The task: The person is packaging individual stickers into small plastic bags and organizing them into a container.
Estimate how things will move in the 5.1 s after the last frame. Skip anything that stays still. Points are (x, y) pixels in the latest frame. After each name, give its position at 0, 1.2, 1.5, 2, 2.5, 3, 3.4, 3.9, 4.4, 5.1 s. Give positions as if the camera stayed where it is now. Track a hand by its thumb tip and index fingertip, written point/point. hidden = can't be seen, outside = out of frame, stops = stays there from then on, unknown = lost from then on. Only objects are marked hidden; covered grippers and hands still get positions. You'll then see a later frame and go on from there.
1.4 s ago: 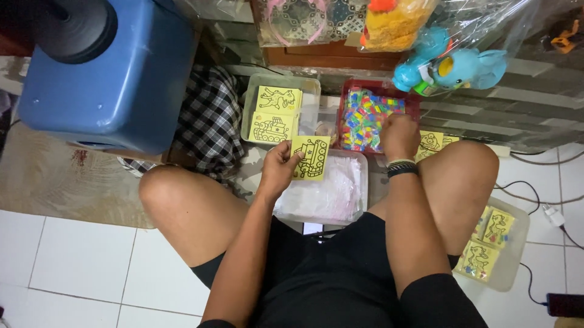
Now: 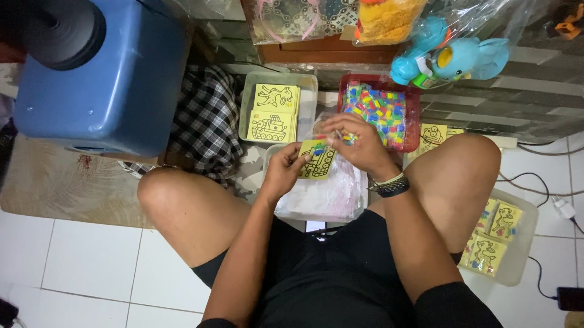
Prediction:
yellow tank picture card in clear bag: (316, 159) (291, 140) (292, 140) (311, 152) (318, 158) (316, 164) (314, 155) (312, 153) (312, 161) (304, 157)
small multicolored sand packet: (325, 143) (302, 143) (304, 143) (315, 160) (320, 164) (324, 172) (324, 162) (323, 158) (322, 171) (316, 166)
thin wooden stick: hidden hidden hidden (342, 115) (328, 139) (319, 147) hidden hidden hidden hidden
left hand: (308, 158)/(312, 147) (281, 141)/(280, 131) (283, 142)/(282, 132) (300, 152)/(303, 143) (307, 158)/(311, 150) (312, 160)/(315, 150) (306, 153)/(308, 142) (298, 147)/(302, 142) (305, 152)/(305, 131) (300, 148)/(297, 130)
right hand: (328, 139)/(323, 134) (323, 141)/(321, 141) (327, 132)/(328, 132) (359, 109)/(358, 110) (335, 128)/(335, 129) (320, 145)/(319, 141) (321, 134)/(319, 124) (322, 132)/(320, 136) (323, 128)/(322, 143) (315, 148)/(308, 135)

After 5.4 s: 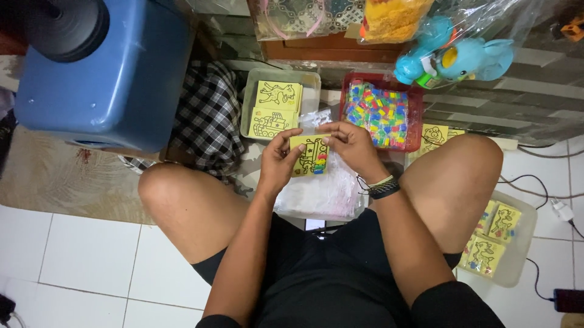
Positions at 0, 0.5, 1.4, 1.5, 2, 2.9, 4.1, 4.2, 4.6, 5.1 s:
yellow tank picture card in clear bag: (308, 156) (309, 157) (312, 145) (308, 144) (320, 137) (512, 231) hidden hidden hidden hidden
small multicolored sand packet: (320, 163) (320, 164) (326, 155) (322, 154) (335, 148) (506, 244) hidden hidden hidden hidden
left hand: (304, 149)/(302, 131) (296, 143)/(299, 143) (297, 145)/(296, 147) (295, 142)/(293, 143) (303, 148)/(299, 140) (309, 175)/(306, 166) (294, 179)/(299, 167) (296, 176)/(302, 167) (309, 179)/(306, 164) (298, 164)/(296, 163)
right hand: (327, 141)/(322, 128) (322, 145)/(325, 140) (322, 136)/(327, 133) (319, 138)/(324, 134) (332, 131)/(338, 128) (525, 239)/(523, 242) (479, 211)/(478, 204) (514, 187)/(519, 180) (321, 158)/(320, 151) (319, 172)/(328, 160)

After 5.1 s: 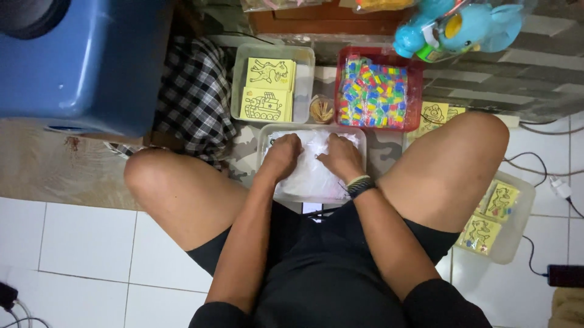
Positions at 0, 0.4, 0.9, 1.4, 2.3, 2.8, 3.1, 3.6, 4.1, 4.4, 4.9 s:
small clear plastic bag: (312, 151) (315, 145) (312, 145) (312, 144) (313, 150) (310, 147) (310, 148) (310, 152) (301, 160) stops
left hand: (300, 149)/(297, 148) (310, 150)/(307, 145) (306, 141)/(302, 132) (307, 143)/(304, 139) (301, 143)/(302, 134) (297, 141)/(296, 131) (301, 143)/(299, 132) (301, 151)/(303, 142) (292, 159)/(293, 155) (295, 159)/(295, 158) (292, 158)/(294, 149)
right hand: (321, 157)/(330, 145) (317, 139)/(317, 129) (322, 132)/(319, 132) (315, 138)/(318, 121) (344, 117)/(339, 114) (366, 107)/(365, 110) (383, 93)/(384, 91) (354, 100)/(359, 82) (278, 118)/(279, 92) (279, 113)/(278, 94) (284, 95)/(278, 87)

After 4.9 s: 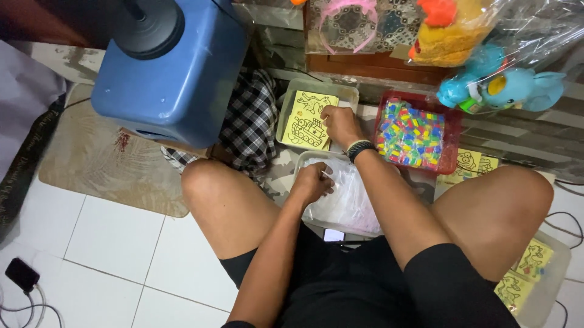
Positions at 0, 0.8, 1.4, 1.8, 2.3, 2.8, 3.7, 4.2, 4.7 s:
yellow tank picture card: (309, 130) (303, 132) (319, 123) (385, 159) (364, 162) (403, 133) (368, 156) (362, 156) (354, 168)
small clear plastic bag: (338, 184) (342, 185) (343, 184) (356, 186) (355, 183) (351, 168) (360, 171) (360, 162) (354, 168)
left hand: (329, 184)/(331, 176) (339, 184)/(338, 176) (337, 181)/(332, 159) (347, 171)/(355, 162) (346, 165)/(349, 164) (343, 165)/(322, 128) (350, 167)/(352, 161) stops
right hand: (327, 125)/(322, 118) (319, 139)/(316, 125) (337, 122)/(335, 114) (404, 141)/(409, 133) (380, 148)/(383, 135) (425, 132)/(426, 131) (385, 147)/(382, 139) (378, 146)/(380, 136) (366, 157)/(365, 149)

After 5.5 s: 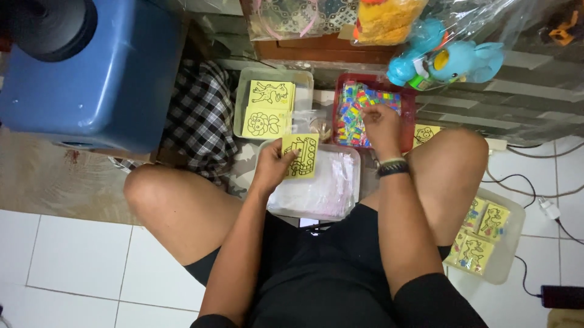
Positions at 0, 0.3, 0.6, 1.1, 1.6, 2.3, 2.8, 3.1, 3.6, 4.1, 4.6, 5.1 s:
yellow tank picture card: (300, 156) (297, 153) (299, 153) (301, 155) (309, 160) (309, 160) (291, 142) stops
small clear plastic bag: (301, 150) (298, 147) (300, 146) (302, 149) (310, 155) (311, 155) (290, 138) stops
small multicolored sand packet: hidden hidden hidden (367, 124) (338, 128) (320, 147) (303, 145) stops
left hand: (297, 153)/(297, 147) (293, 151)/(293, 147) (295, 152)/(294, 147) (297, 153)/(296, 151) (303, 162)/(304, 157) (305, 161)/(308, 155) (285, 143)/(285, 138) stops
right hand: (364, 118)/(362, 112) (355, 139)/(359, 132) (356, 137)/(358, 131) (374, 111)/(373, 109) (336, 124)/(334, 123) (321, 141)/(323, 137) (334, 124)/(331, 122) (321, 147)/(323, 135) (324, 139)/(320, 138) (326, 131)/(325, 130) (322, 128)/(325, 128) (321, 132)/(320, 126)

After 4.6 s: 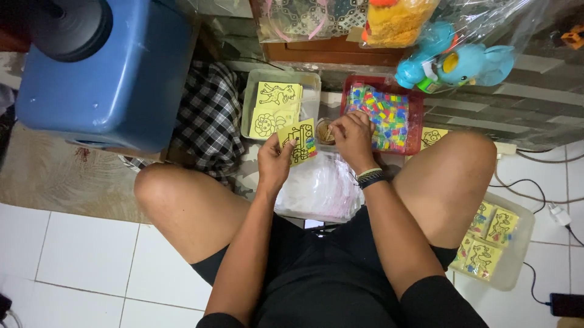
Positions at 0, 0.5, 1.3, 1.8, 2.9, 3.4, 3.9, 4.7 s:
yellow tank picture card: (297, 142) (297, 142) (296, 142) (315, 156) (312, 156) (313, 155) (308, 156) (304, 153)
small clear plastic bag: (296, 138) (295, 137) (294, 138) (316, 153) (312, 151) (313, 150) (309, 149) (304, 151)
small multicolored sand packet: (310, 145) (309, 146) (308, 146) (323, 163) (325, 160) (320, 161) (318, 163) (314, 157)
left hand: (292, 142)/(293, 139) (292, 143)/(292, 138) (291, 143)/(291, 140) (309, 158)/(310, 151) (306, 153)/(307, 144) (300, 142)/(298, 126) (301, 147)/(303, 132) (294, 143)/(294, 139)
right hand: (329, 128)/(333, 128) (329, 132)/(327, 126) (332, 128)/(331, 126) (341, 120)/(347, 117) (323, 132)/(321, 133) (327, 126)/(321, 137) (327, 125)/(332, 103) (320, 137)/(320, 134)

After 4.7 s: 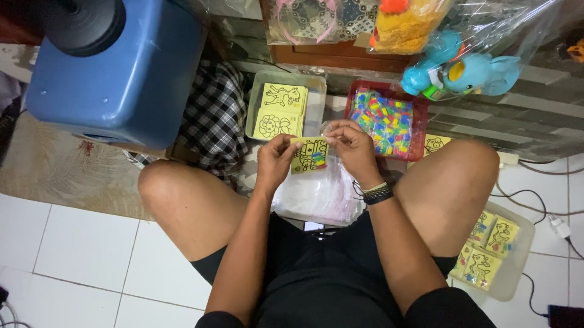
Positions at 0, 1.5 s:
yellow tank picture card: (309, 155) (576, 210)
small clear plastic bag: (309, 153) (578, 211)
small multicolored sand packet: (319, 159) (579, 227)
left hand: (300, 145)/(300, 140) (309, 161)/(309, 155)
right hand: (325, 140)/(326, 137) outside

